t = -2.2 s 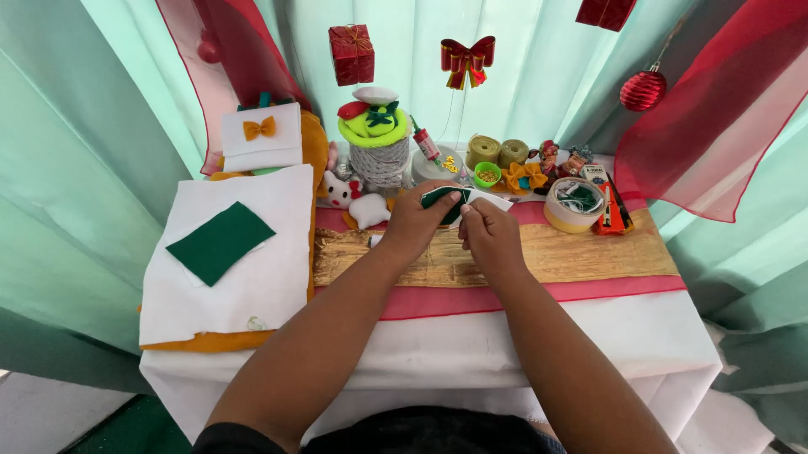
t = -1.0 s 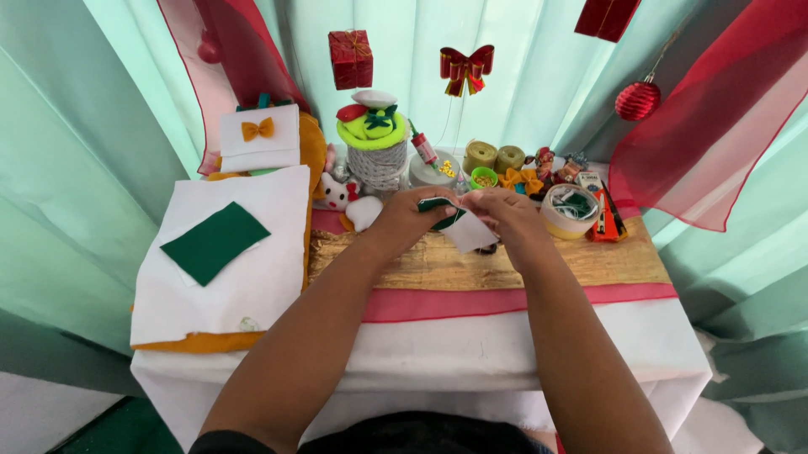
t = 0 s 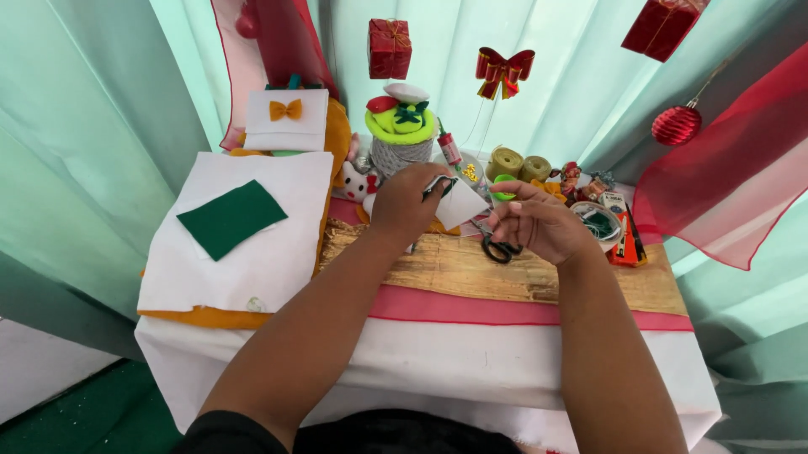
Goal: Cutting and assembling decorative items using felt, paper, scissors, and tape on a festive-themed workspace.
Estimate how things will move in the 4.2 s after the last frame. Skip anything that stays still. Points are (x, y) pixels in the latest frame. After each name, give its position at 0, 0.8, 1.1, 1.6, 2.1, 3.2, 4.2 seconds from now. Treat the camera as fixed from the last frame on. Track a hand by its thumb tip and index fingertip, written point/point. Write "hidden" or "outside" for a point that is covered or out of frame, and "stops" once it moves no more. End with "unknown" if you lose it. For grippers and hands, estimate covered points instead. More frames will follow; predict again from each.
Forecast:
green and white felt pouch: (452, 197) (471, 222) (478, 234) (481, 232) (480, 236) (479, 239) (454, 197)
sewing needle with white thread: hidden (494, 199) (486, 210) (521, 194) (581, 181) (600, 178) (471, 188)
left hand: (446, 179)/(450, 170) (471, 203)/(473, 192) (477, 214)/(482, 204) (475, 209)/(480, 203) (478, 212)/(482, 205) (482, 224)/(486, 220) (457, 184)/(457, 177)
right hand: (515, 207)/(495, 189) (511, 195)/(499, 191) (484, 204)/(478, 202) (543, 178)/(542, 183) (607, 170)/(609, 170) (618, 170)/(617, 168) (478, 191)/(471, 183)

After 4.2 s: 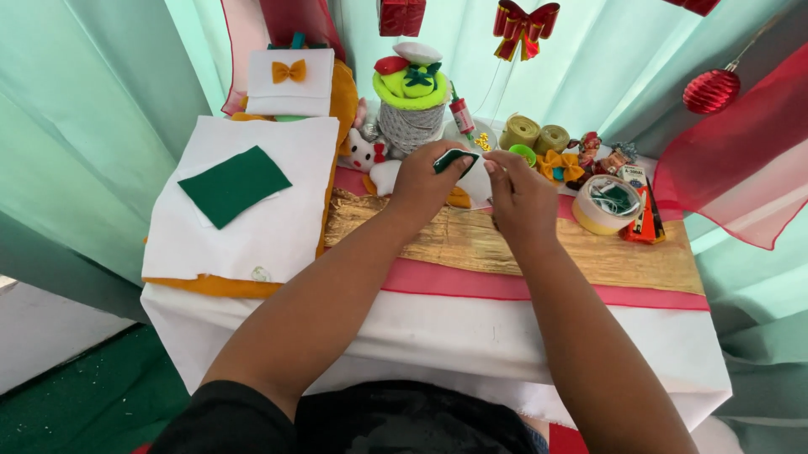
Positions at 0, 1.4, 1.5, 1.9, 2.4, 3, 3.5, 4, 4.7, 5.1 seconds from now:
green and white felt pouch: (465, 169) (466, 172) (466, 174) (462, 167) (476, 176) (480, 203) (463, 161) (442, 139) (451, 142) (490, 201)
sewing needle with white thread: (484, 159) hidden hidden hidden hidden (495, 184) (503, 168) (466, 193) hidden hidden
left hand: (469, 154)/(469, 147) (474, 163)/(474, 156) (474, 167)/(476, 159) (465, 156)/(464, 151) (474, 168)/(476, 158) (483, 182)/(486, 175) (458, 147)/(462, 138) (422, 122)/(423, 117) (433, 129)/(437, 123) (489, 181)/(492, 170)
right hand: (490, 163)/(483, 153) (480, 173)/(477, 178) (481, 171)/(479, 178) (470, 182)/(469, 168) (506, 150)/(515, 155) (502, 182)/(497, 185) (514, 159)/(504, 188) (472, 200)/(474, 221) (524, 158)/(513, 150) (503, 174)/(490, 173)

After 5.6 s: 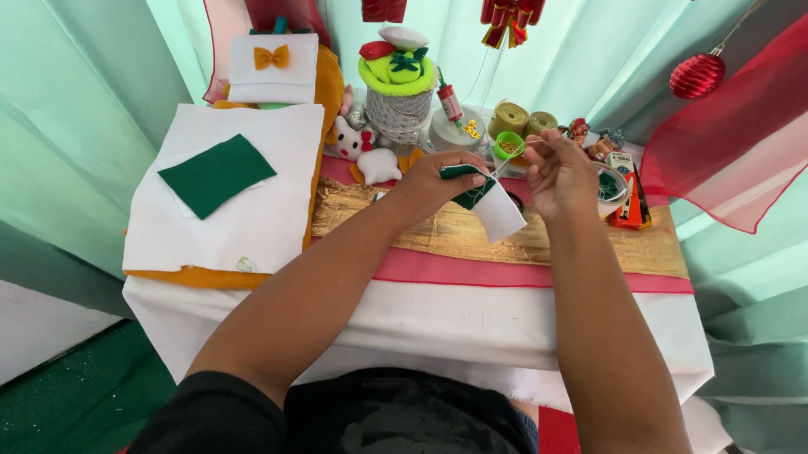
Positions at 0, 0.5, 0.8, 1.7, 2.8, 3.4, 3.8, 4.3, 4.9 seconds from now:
green and white felt pouch: (485, 199) (489, 206) (489, 206) (479, 196) (456, 156) (458, 161) stops
sewing needle with white thread: (525, 145) (604, 140) (625, 140) (645, 130) (476, 155) (470, 153) hidden hidden hidden
left hand: (484, 173)/(488, 164) (488, 186)/(492, 182) (489, 187)/(493, 185) (477, 182)/(488, 175) (459, 142)/(458, 132) (462, 146)/(464, 138) stops
right hand: (553, 134)/(545, 136) (635, 135)/(629, 134) (649, 137)/(644, 131) (664, 128)/(657, 123) (473, 156)/(473, 154) stops

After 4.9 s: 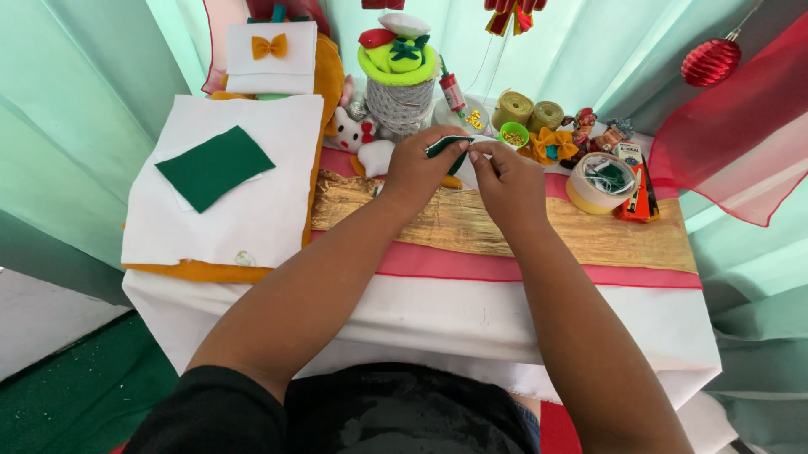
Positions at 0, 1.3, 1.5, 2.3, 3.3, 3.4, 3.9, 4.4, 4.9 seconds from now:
green and white felt pouch: (460, 156) (458, 154) (461, 153) (437, 123) (455, 152) (454, 152) (447, 148) (472, 171) (480, 194)
sewing needle with white thread: hidden hidden hidden hidden (536, 125) (535, 125) (522, 137) (510, 147) (500, 157)
left hand: (466, 140)/(467, 131) (463, 146)/(466, 136) (464, 146)/(467, 136) (422, 104)/(426, 95) (449, 136)/(454, 125) (447, 138)/(452, 127) (440, 137)/(446, 125) (461, 155)/(468, 141) (479, 178)/(485, 166)
right hand: (476, 153)/(470, 150) (463, 161)/(468, 157) (464, 168)/(464, 172) (490, 183)/(487, 178) (555, 123)/(547, 121) (552, 121)/(546, 117) (549, 131)/(540, 124) (538, 135)/(530, 125) (515, 138)/(516, 137)

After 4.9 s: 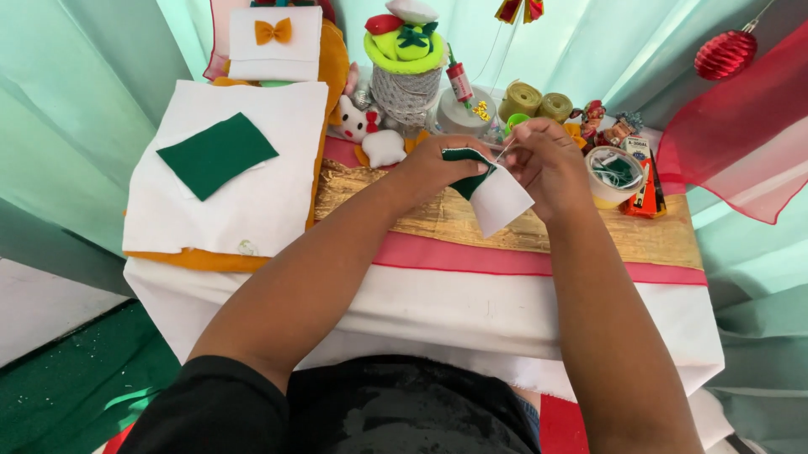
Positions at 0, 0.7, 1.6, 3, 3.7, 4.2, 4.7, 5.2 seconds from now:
green and white felt pouch: (486, 187) (484, 195) (482, 191) (465, 144) stops
sewing needle with white thread: (506, 149) (578, 112) (497, 158) hidden hidden hidden hidden hidden
left hand: (485, 170)/(491, 158) (492, 172)/(497, 160) (489, 168)/(492, 155) (462, 125)/(462, 116) (473, 131)/(473, 123) (470, 129)/(472, 122) (473, 132)/(475, 125) (474, 140)/(470, 130)
right hand: (522, 130)/(523, 129) (592, 109)/(593, 115) (504, 160)/(497, 161) (531, 133)/(518, 148) (484, 148)/(472, 148) (486, 147)/(473, 147) (484, 147)/(473, 148) (479, 149)/(475, 151)

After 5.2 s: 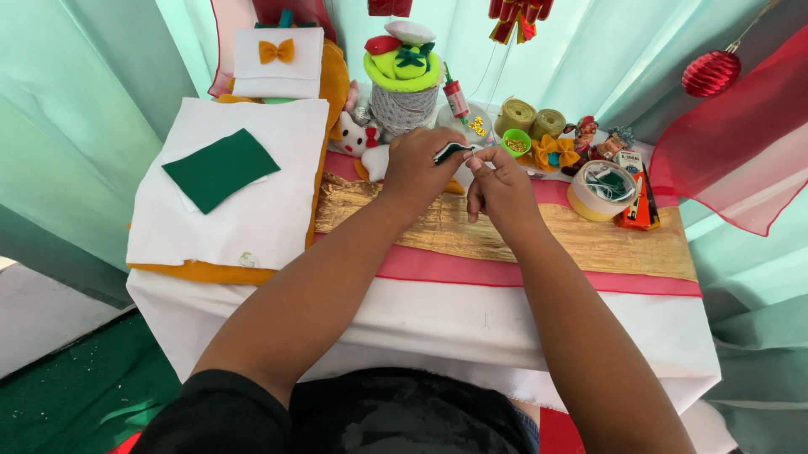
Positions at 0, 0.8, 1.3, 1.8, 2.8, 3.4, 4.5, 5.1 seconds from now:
green and white felt pouch: (460, 159) (457, 156) (456, 155) (458, 167) (459, 150) (486, 194) (483, 215) (473, 222)
sewing needle with white thread: hidden (465, 153) (511, 145) (559, 137) hidden (495, 166) (579, 136) (590, 135)
left hand: (468, 153)/(465, 143) (459, 146)/(464, 135) (454, 138)/(457, 126) (455, 148)/(460, 137) (458, 140)/(460, 127) (485, 174)/(489, 160) (491, 193)/(496, 179) (490, 205)/(497, 187)
right hand: (474, 162)/(470, 164) (462, 168)/(462, 160) (477, 171)/(480, 163) (566, 131)/(570, 125) (496, 174)/(500, 136) (502, 163)/(495, 158) (601, 126)/(599, 129) (611, 125)/(610, 128)

